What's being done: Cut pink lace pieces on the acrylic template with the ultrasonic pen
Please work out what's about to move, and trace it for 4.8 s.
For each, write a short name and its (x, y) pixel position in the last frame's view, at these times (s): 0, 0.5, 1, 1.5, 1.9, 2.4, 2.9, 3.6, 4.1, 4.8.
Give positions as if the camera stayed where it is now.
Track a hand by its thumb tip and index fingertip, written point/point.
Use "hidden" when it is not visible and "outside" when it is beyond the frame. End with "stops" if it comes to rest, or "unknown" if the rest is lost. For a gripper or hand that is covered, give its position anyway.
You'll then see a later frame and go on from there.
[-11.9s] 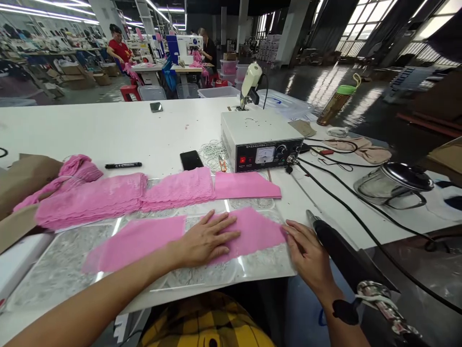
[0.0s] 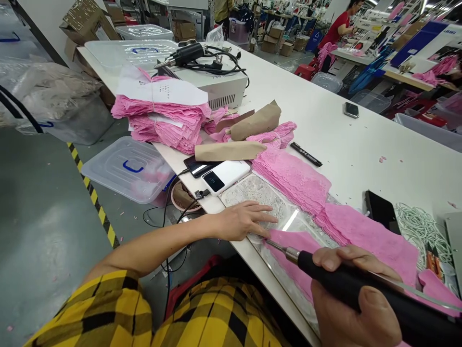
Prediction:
black ultrasonic cutting pen: (375, 297) (386, 297) (396, 296) outside outside outside outside outside outside hidden
left hand: (252, 227)/(267, 238) (247, 226)/(267, 238) (246, 225)/(267, 237) (259, 223)/(274, 231) (307, 236)/(306, 236) (309, 228)/(311, 234) (306, 240)/(308, 240) (319, 241)/(317, 240) (328, 244)/(335, 245) outside/(377, 319)
right hand: (364, 288)/(356, 269) (366, 286)/(364, 272) (358, 268)/(359, 257) outside/(461, 310) outside outside outside outside outside outside

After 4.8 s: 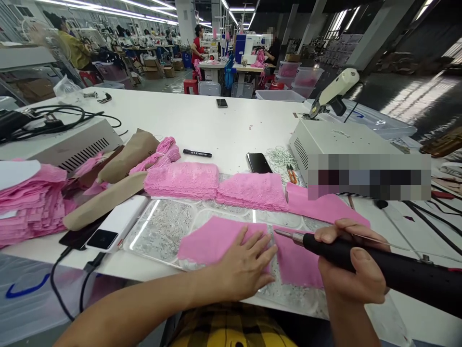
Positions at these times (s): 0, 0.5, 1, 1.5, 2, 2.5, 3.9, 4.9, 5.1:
black ultrasonic cutting pen: (383, 266) (368, 257) (328, 240) (353, 243) (348, 239) (291, 222) (255, 214) (240, 221) (234, 224)
left hand: (277, 281)/(277, 247) (275, 285)/(273, 248) (278, 289)/(273, 249) (275, 287)/(271, 257) (276, 290)/(270, 260) (216, 250)/(219, 236) (206, 259)/(205, 241) (179, 284)/(185, 262) (181, 288)/(186, 265)
right hand: (350, 252)/(347, 231) (334, 239)/(331, 224) (319, 233)/(320, 222) (323, 229)/(323, 219) (315, 226)/(317, 223) (274, 214)/(273, 204) (236, 207)/(239, 204) (224, 215)/(225, 212) (218, 218)/(220, 214)

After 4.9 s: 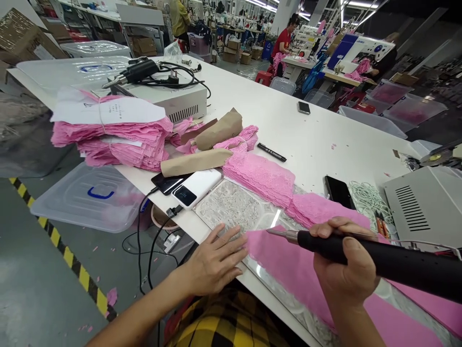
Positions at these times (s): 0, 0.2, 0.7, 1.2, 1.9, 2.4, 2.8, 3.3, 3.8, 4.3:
black ultrasonic cutting pen: (375, 259) (368, 259) (374, 261) (344, 262) (450, 289) (450, 293) (446, 290) outside outside outside
left hand: (239, 268)/(249, 251) (238, 272)/(249, 254) (234, 271)/(246, 257) (236, 273)/(247, 257) (244, 266)/(257, 248) (246, 265)/(259, 244) (243, 260)/(261, 243) stops
right hand: (341, 238)/(340, 234) (334, 238)/(334, 234) (347, 244)/(344, 238) (314, 242)/(313, 237) (401, 261)/(399, 254) (394, 261)/(394, 256) (395, 258)/(395, 254) (448, 291)/(443, 283) (440, 283)/(438, 279) outside

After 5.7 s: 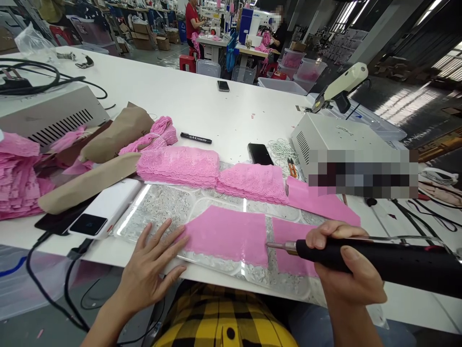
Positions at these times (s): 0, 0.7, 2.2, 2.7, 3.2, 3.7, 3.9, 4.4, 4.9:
black ultrasonic cutting pen: (375, 260) (389, 265) (390, 231) (381, 238) (390, 242) (397, 248) (423, 247) (428, 244) (417, 240)
left hand: (179, 259)/(190, 235) (177, 259)/(188, 236) (312, 302)/(307, 271) (316, 314)/(308, 281) (315, 315)/(308, 283) (313, 313)/(307, 282) (314, 306)/(308, 277) (294, 254)/(287, 233) (294, 255)/(287, 233)
right hand: (344, 249)/(336, 237) (350, 250)/(342, 240) (352, 222)/(350, 215) (350, 230)/(347, 222) (359, 234)/(352, 228) (359, 239)/(350, 234) (384, 236)/(377, 229) (388, 228)/(383, 222) (373, 224)/(372, 222)

